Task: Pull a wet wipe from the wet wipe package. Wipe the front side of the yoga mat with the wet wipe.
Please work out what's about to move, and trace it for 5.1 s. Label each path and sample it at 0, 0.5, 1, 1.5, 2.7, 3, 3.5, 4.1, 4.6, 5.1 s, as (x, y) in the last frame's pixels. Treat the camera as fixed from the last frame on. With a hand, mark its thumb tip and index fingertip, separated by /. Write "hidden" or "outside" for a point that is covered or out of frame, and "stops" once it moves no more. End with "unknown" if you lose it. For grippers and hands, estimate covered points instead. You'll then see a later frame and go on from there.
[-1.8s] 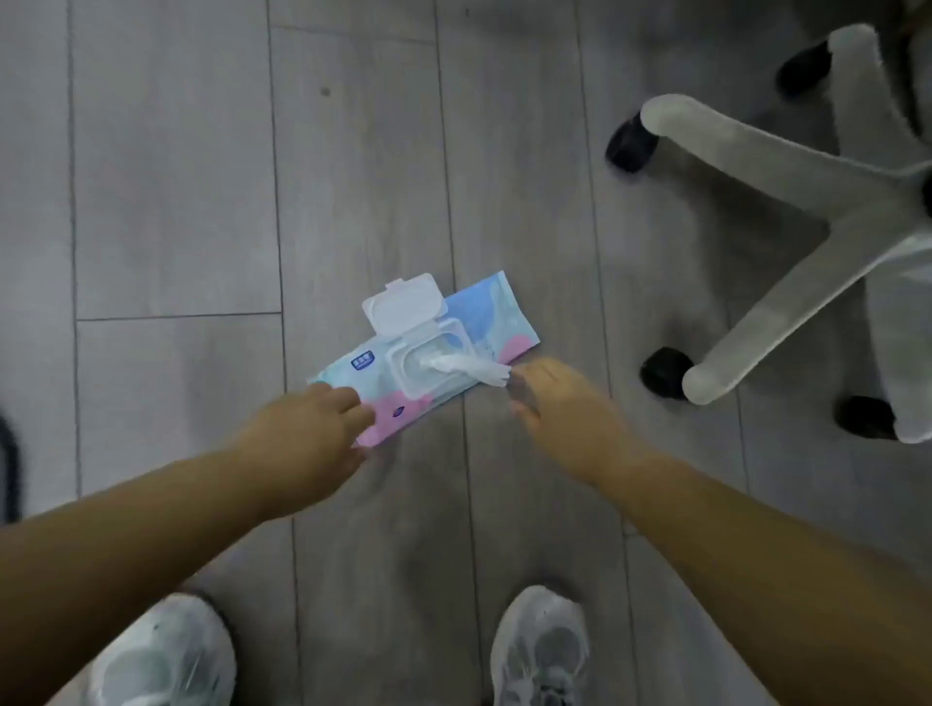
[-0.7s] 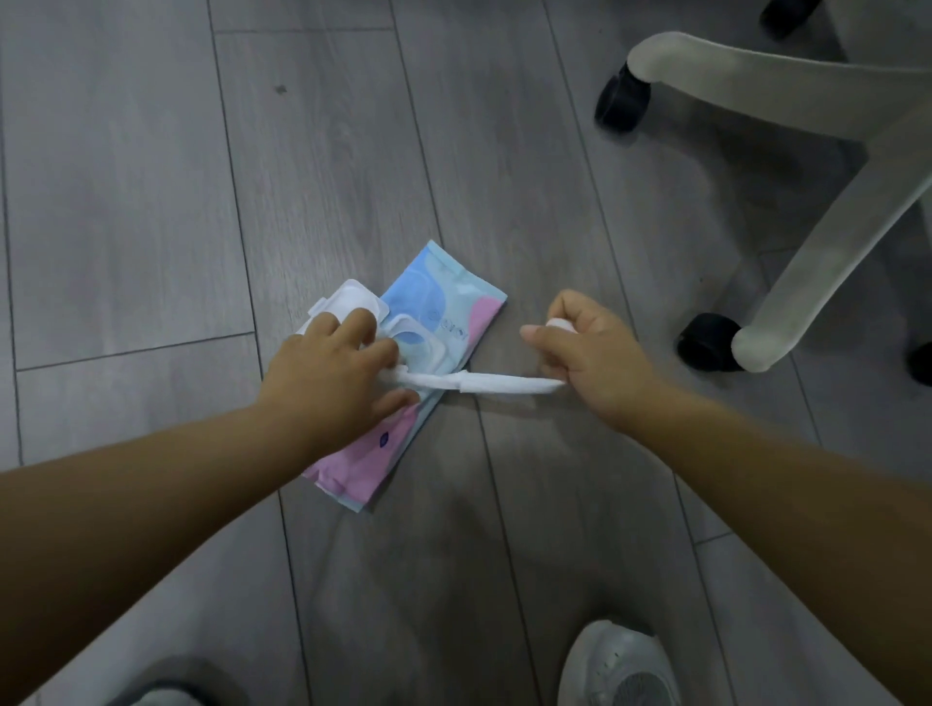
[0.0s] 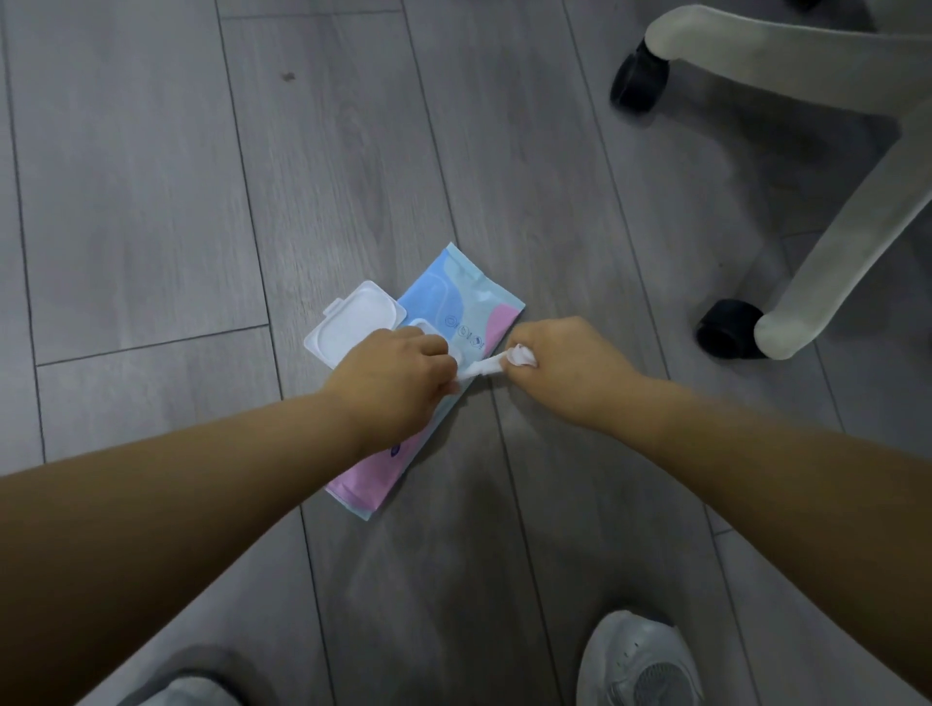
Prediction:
blue and pink wet wipe package: (409, 378) (417, 383) (405, 392) (422, 402) (415, 301) (407, 264) stops
white wet wipe: (510, 360) (499, 353) (501, 370) (507, 361) (561, 325) (571, 325) hidden hidden hidden hidden
left hand: (464, 375)/(451, 372) (466, 382)/(474, 372) (451, 368)/(450, 363) (459, 379)/(464, 380) (439, 336)/(478, 303) (398, 342)/(439, 300) unknown
right hand: (500, 351)/(514, 366) (492, 344)/(508, 353) (479, 381)/(484, 384) (506, 349)/(516, 364) (546, 327)/(567, 343) (577, 328)/(578, 333) unknown

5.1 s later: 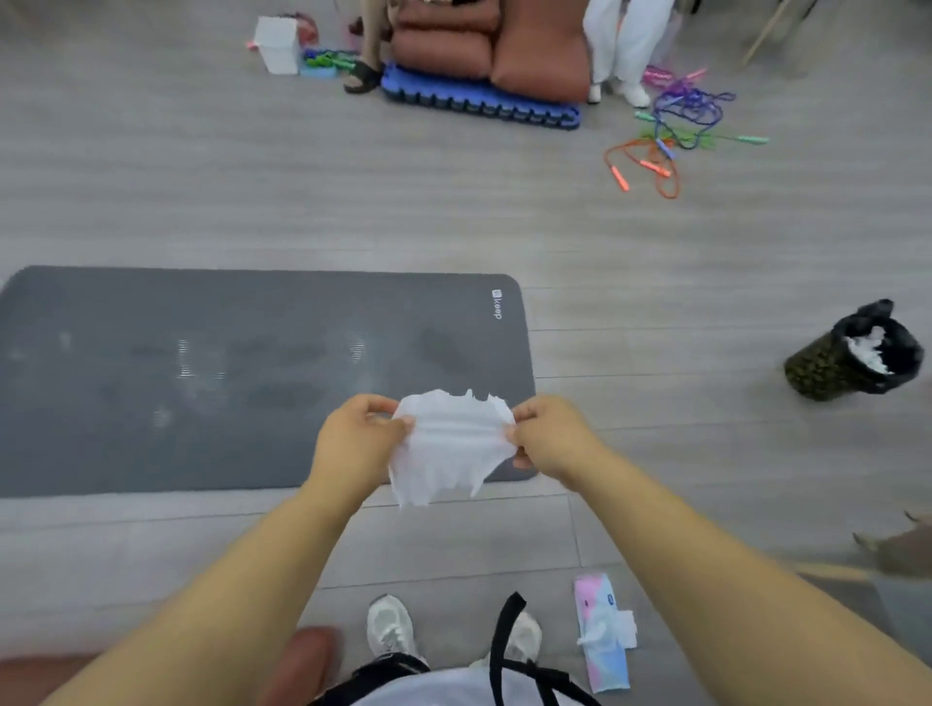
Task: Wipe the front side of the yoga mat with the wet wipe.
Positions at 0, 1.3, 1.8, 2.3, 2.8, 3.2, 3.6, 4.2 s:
white wet wipe: (450, 443) outside outside outside outside outside outside outside
left hand: (404, 417)/(401, 406) outside outside outside outside outside outside outside
right hand: (512, 440)/(505, 445) outside outside outside outside outside outside outside

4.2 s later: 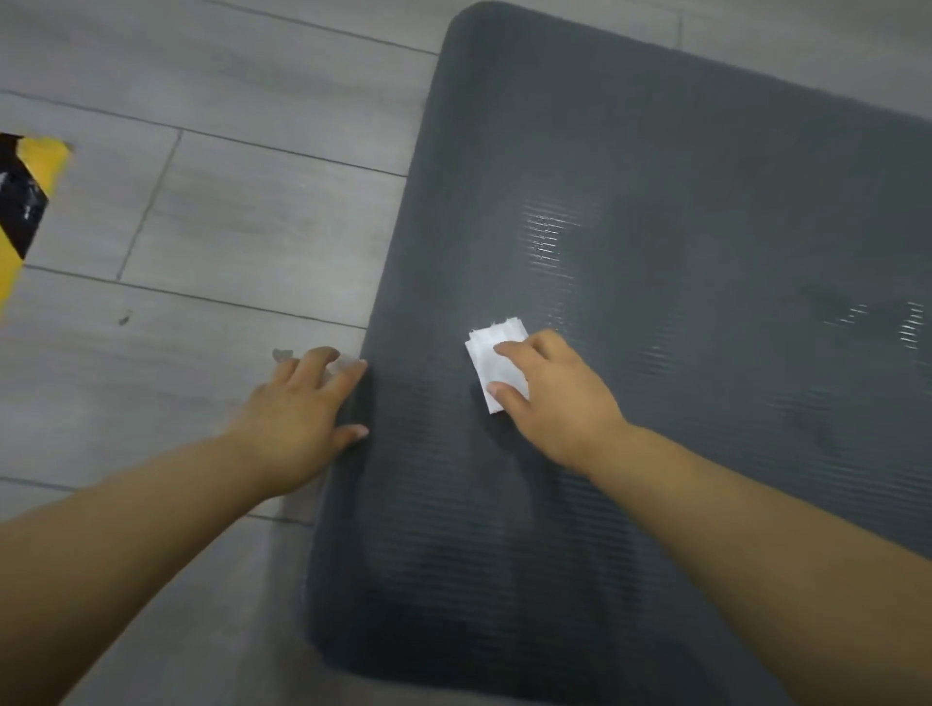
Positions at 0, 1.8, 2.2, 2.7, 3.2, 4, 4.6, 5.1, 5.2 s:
white wet wipe: (498, 362) (513, 295) (487, 357) (415, 491) (428, 578) (622, 480) (631, 425) (664, 362) (567, 379)
left hand: (369, 419)/(361, 350) (324, 390)/(320, 355) (312, 455)/(315, 422) (341, 438)/(355, 381) (342, 457)/(364, 410) (443, 461)/(440, 400) (440, 467)/(426, 417) (440, 401)/(420, 356) (443, 386)/(422, 346)
right hand: (492, 375)/(495, 338) (520, 315)/(517, 299) (491, 371)/(484, 369) (424, 500)/(413, 490) (431, 586)/(422, 572) (617, 512)/(608, 468) (641, 453)/(632, 417) (666, 392)/(668, 368) (580, 407)/(569, 373)

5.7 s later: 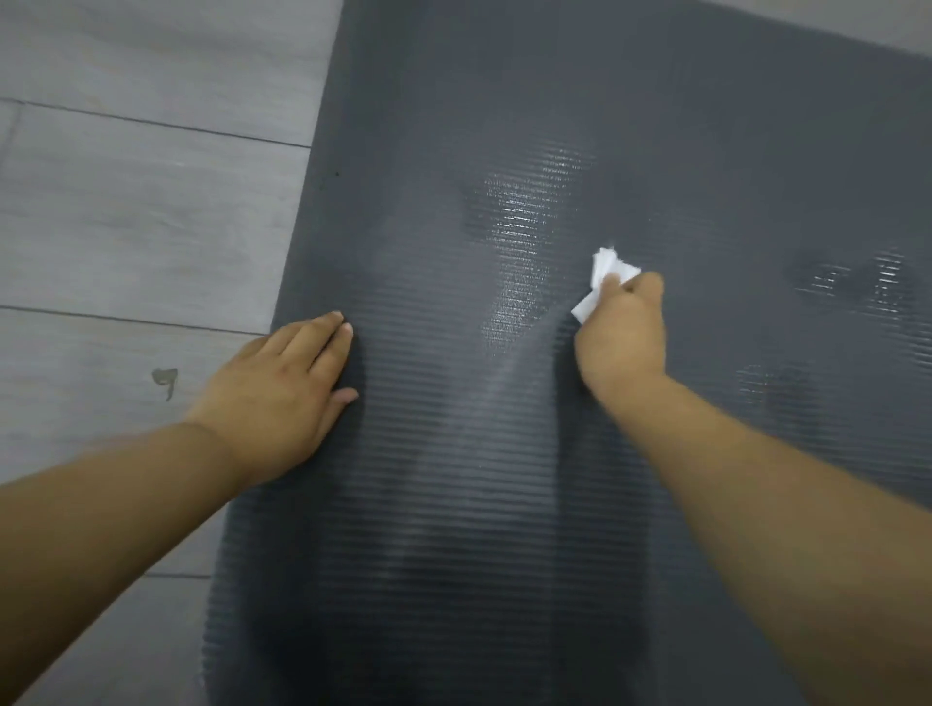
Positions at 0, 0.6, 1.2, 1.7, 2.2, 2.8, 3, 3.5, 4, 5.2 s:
white wet wipe: (604, 278) (528, 238) (500, 356) (579, 330) (634, 348) (603, 432) (595, 476) (559, 577) (518, 601) (674, 666)
left hand: (350, 382)/(327, 334) (346, 358)/(325, 323) (405, 382)/(381, 341) (437, 390)/(421, 344) (464, 408)/(448, 338) (483, 443)/(468, 365) (516, 444)/(510, 375) (540, 438)/(527, 387) (534, 433)/(539, 383) (583, 515)/(602, 451)
right hand: (607, 316)/(610, 287) (539, 257)/(538, 228) (515, 367)/(483, 360) (582, 335)/(570, 326) (620, 372)/(607, 356) (596, 452)/(587, 445) (608, 490)/(609, 496) (599, 604)/(561, 570) (535, 619)/(520, 612) (682, 683)/(689, 657)

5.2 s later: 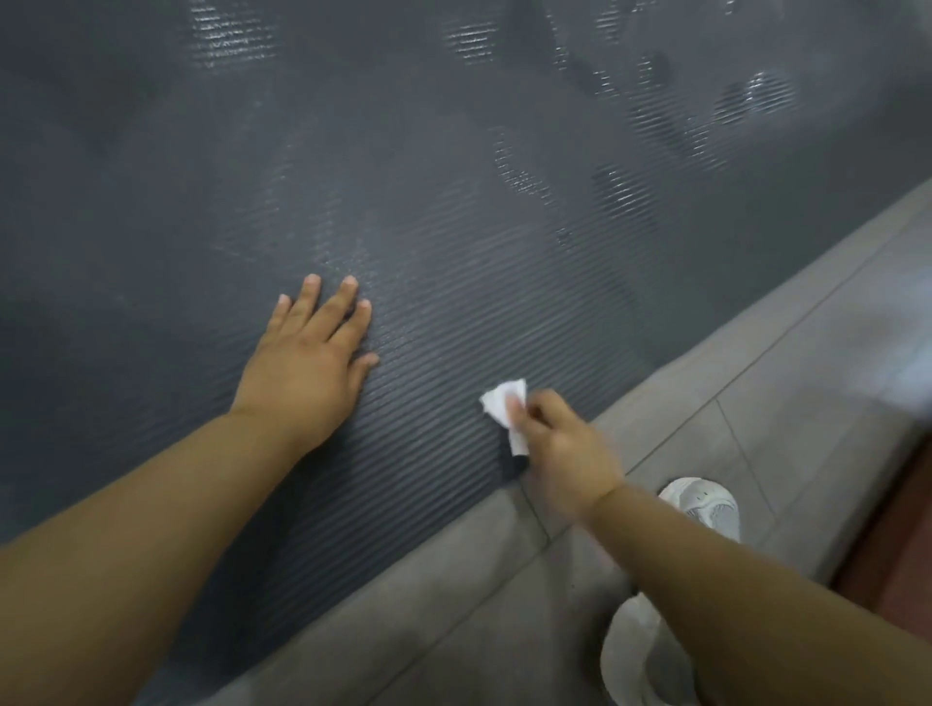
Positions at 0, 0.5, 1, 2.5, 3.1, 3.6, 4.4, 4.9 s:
white wet wipe: (507, 409) (478, 407) (622, 333) (550, 109) (522, 92) (533, 38) (472, 168) (529, 172)
left hand: (374, 344)/(364, 284) (381, 336)/(365, 287) (481, 289)/(439, 245) (416, 279)/(361, 237) (397, 268)/(339, 234) (403, 236)/(358, 194) (422, 233)/(373, 199) (544, 223)/(501, 175)
right hand: (515, 416)/(514, 396) (515, 430)/(486, 390) (631, 365)/(625, 356) (559, 130)/(552, 111) (528, 121)/(518, 108) (534, 67)/(529, 50) (499, 158)/(465, 157) (557, 173)/(530, 166)

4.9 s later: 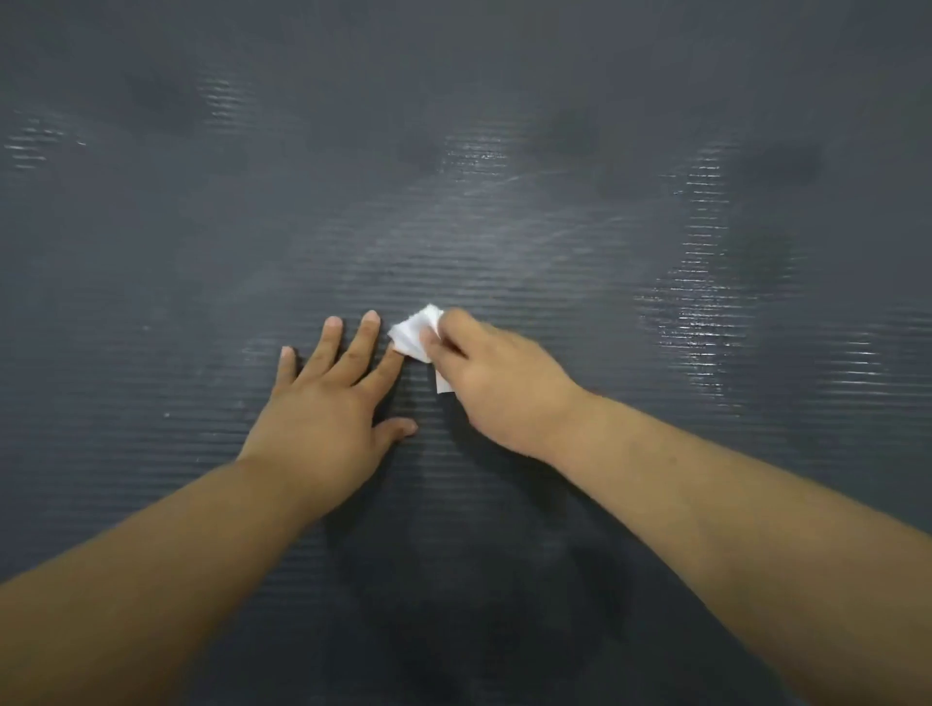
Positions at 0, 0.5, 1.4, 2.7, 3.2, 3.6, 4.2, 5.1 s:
white wet wipe: (419, 338) (500, 327) (703, 348) (526, 570) (522, 609) (556, 630) (730, 550) (890, 449)
left hand: (414, 408)/(396, 325) (416, 410)/(400, 328) (415, 408)/(404, 328) (443, 475)/(464, 419) (496, 494)/(498, 434) (494, 493)/(495, 440) (486, 531)/(501, 458) (633, 511)/(604, 441)
right hand: (455, 353)/(436, 328) (529, 341)/(511, 319) (692, 388)/(706, 358) (574, 601)/(540, 545) (572, 652)/(538, 610) (588, 667)/(564, 630) (717, 592)/(715, 530) (907, 480)/(875, 435)

